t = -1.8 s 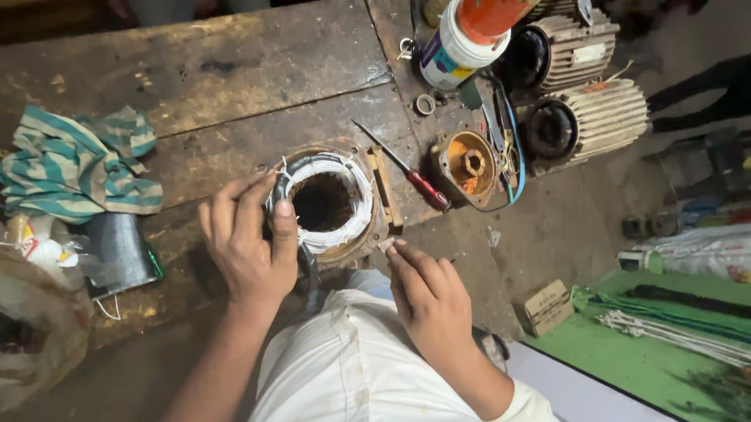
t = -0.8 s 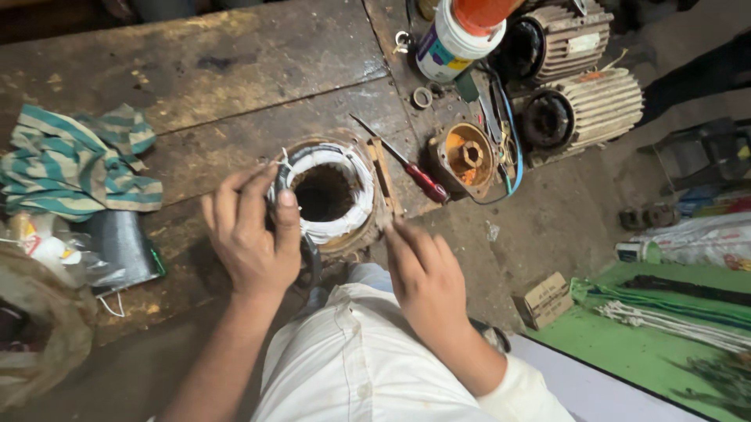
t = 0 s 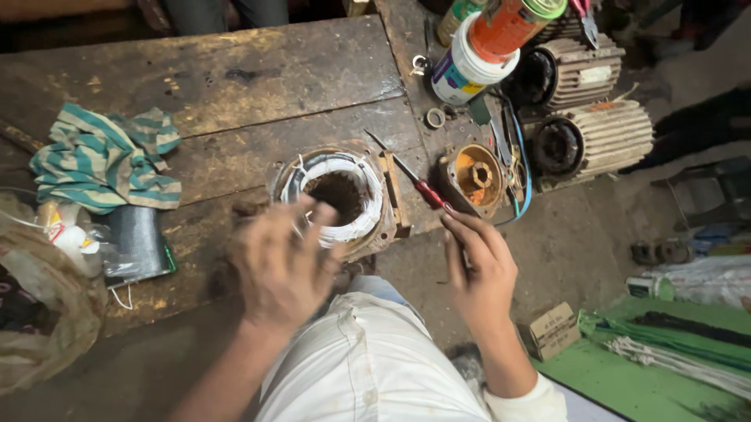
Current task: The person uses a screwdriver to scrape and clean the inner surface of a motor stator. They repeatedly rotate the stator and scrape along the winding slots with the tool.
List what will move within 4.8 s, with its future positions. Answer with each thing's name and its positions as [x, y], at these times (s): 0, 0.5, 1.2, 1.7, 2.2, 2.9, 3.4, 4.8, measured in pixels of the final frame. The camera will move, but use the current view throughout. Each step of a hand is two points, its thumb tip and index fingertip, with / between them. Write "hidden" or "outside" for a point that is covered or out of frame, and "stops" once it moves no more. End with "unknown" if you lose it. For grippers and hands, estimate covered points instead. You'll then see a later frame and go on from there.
small brown sandpaper strip: [447, 213] [439, 206] [411, 207] [377, 239] [384, 233] [381, 236] [364, 245] [366, 247]
left hand: [339, 244]/[328, 209] [375, 271]/[393, 233] [346, 285]/[350, 263] [339, 256]/[276, 245] [313, 274]/[275, 242] [314, 266]/[277, 241] stops
right hand: [449, 234]/[448, 218] [444, 219]/[441, 204] [432, 214]/[420, 199] [399, 246]/[375, 241] [415, 231]/[387, 233] [405, 246]/[387, 237] [392, 250]/[365, 246] [383, 252]/[372, 244]

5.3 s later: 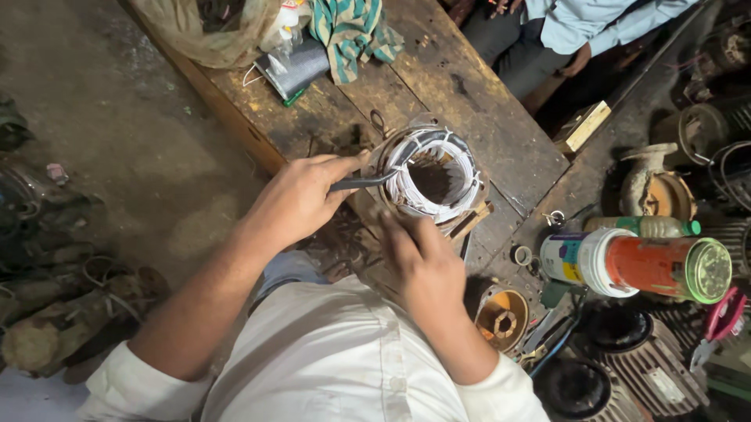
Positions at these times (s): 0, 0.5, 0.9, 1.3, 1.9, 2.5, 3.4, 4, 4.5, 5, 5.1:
small brown sandpaper strip: [383, 215] [388, 225] [383, 218] [383, 216] [389, 225] [406, 237] [395, 229] [402, 235] [488, 254] [477, 291] [484, 298]
left hand: [344, 194]/[367, 156] [343, 192]/[367, 152] [342, 194]/[366, 152] [344, 194]/[368, 153] [344, 192]/[366, 152] [345, 194]/[368, 151] [347, 193]/[368, 152] [352, 191]/[367, 152] [356, 203]/[362, 154] [400, 274]/[439, 263] [394, 268]/[432, 257]
right hand: [387, 243]/[388, 217] [381, 242]/[386, 214] [383, 238]/[384, 210] [383, 238]/[383, 207] [386, 241]/[385, 212] [414, 258]/[414, 235] [407, 258]/[407, 231] [407, 258]/[403, 231] [490, 268]/[495, 255] [479, 309]/[486, 297] [484, 313]/[490, 302]

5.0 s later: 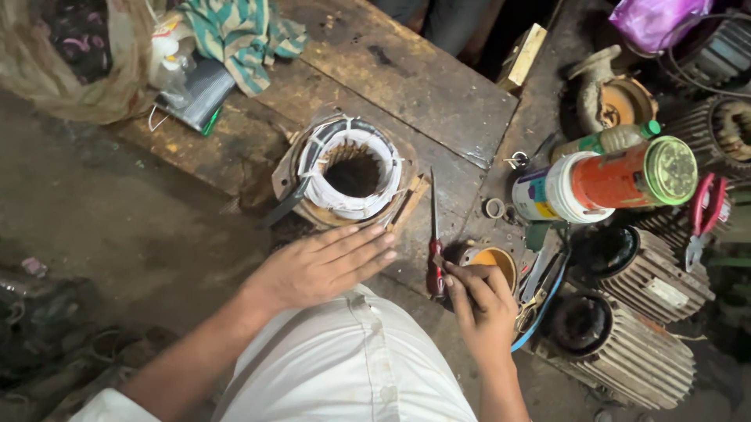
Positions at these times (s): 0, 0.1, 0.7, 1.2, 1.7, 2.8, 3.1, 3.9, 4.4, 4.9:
small brown sandpaper strip: [444, 263] [452, 267] [454, 240] [417, 195] [383, 247] [427, 146] [379, 116] [300, 91] [369, 102] [369, 241]
left hand: [354, 273]/[388, 251] [347, 269]/[379, 247] [231, 258]/[234, 246] [266, 208]/[257, 191] [292, 159]/[279, 124] [222, 158]/[209, 127] [217, 158]/[203, 128] [213, 164]/[196, 134] [205, 176]/[191, 146] [288, 147]/[287, 114]
right hand: [450, 280]/[453, 266] [456, 282]/[459, 270] [465, 256]/[468, 251] [420, 223]/[433, 196] [386, 275]/[397, 247] [430, 170]/[431, 143] [385, 143]/[378, 116] [328, 118]/[304, 101] [394, 126]/[376, 106] [372, 263]/[382, 236]

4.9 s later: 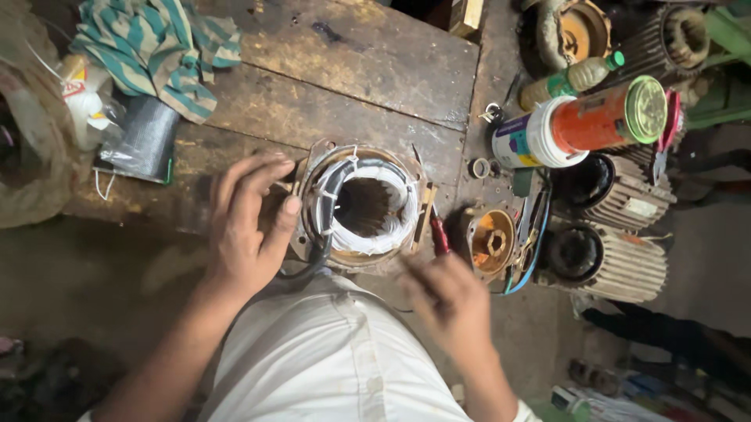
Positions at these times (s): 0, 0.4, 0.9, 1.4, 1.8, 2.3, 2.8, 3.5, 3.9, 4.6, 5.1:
small brown sandpaper strip: [401, 265] [450, 279] [447, 262] [438, 201] [438, 188] stops
left hand: [296, 199]/[283, 164] [280, 223]/[274, 211] [246, 227]/[247, 209] [280, 213]/[262, 166] [298, 172]/[289, 173] [291, 169]/[278, 173] [296, 165]/[283, 171] [300, 179]/[286, 181] [295, 182]/[282, 186] [348, 220]/[318, 187] [364, 185]/[327, 176]
right hand: [405, 279]/[408, 252] [448, 292]/[461, 268] [450, 266]/[457, 246] [433, 202]/[447, 174] [426, 228]/[425, 210] [400, 241]/[406, 237] [397, 237]/[406, 231] [391, 241]/[407, 218] [396, 233]/[405, 223] [389, 237]/[408, 213] [394, 231]/[405, 220]

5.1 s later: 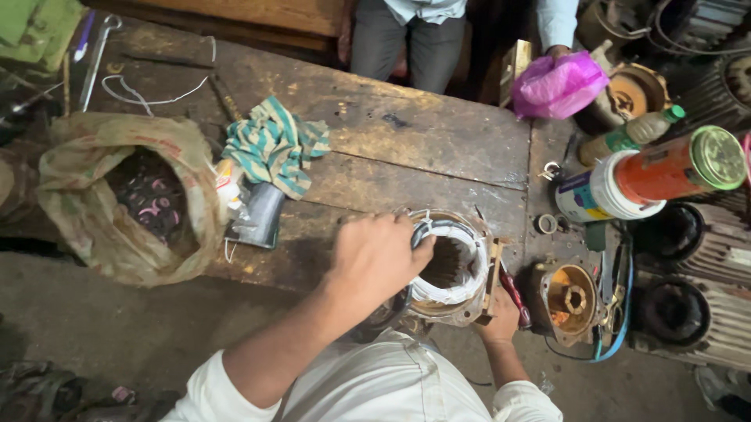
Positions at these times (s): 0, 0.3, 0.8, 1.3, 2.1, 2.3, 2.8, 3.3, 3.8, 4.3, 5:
left hand: [434, 239]/[402, 234] [428, 244]/[398, 243] [433, 239]/[410, 218] [452, 245]/[453, 225] [434, 307]/[428, 276] [437, 317]/[432, 276] [468, 311]/[436, 289] [466, 302]/[439, 290] [446, 300]/[441, 287] [450, 313]/[441, 295] [455, 308]/[439, 291]
right hand: [463, 287]/[473, 275] [465, 291]/[478, 273] [462, 293]/[477, 274] [476, 289]/[479, 266] [459, 295]/[479, 268] [460, 289]/[480, 267] [458, 288]/[479, 268] [461, 289]/[480, 275] [459, 292]/[475, 270] [464, 294]/[477, 280] [467, 288]/[478, 293]

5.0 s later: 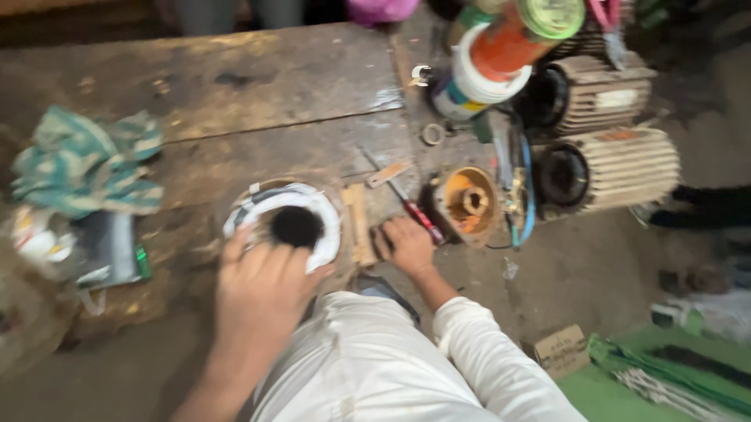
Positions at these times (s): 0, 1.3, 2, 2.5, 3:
motor stator with white windings: [287, 232] [249, 230] [266, 231] [278, 229] [288, 231]
left hand: [326, 268]/[304, 257] [274, 264]/[253, 252] [297, 269]/[279, 251] [312, 268]/[297, 244] [321, 279]/[307, 247]
right hand: [370, 229]/[382, 229] [372, 248]/[383, 244] [370, 239]/[380, 236] [369, 232]/[381, 231] [370, 230]/[380, 226]

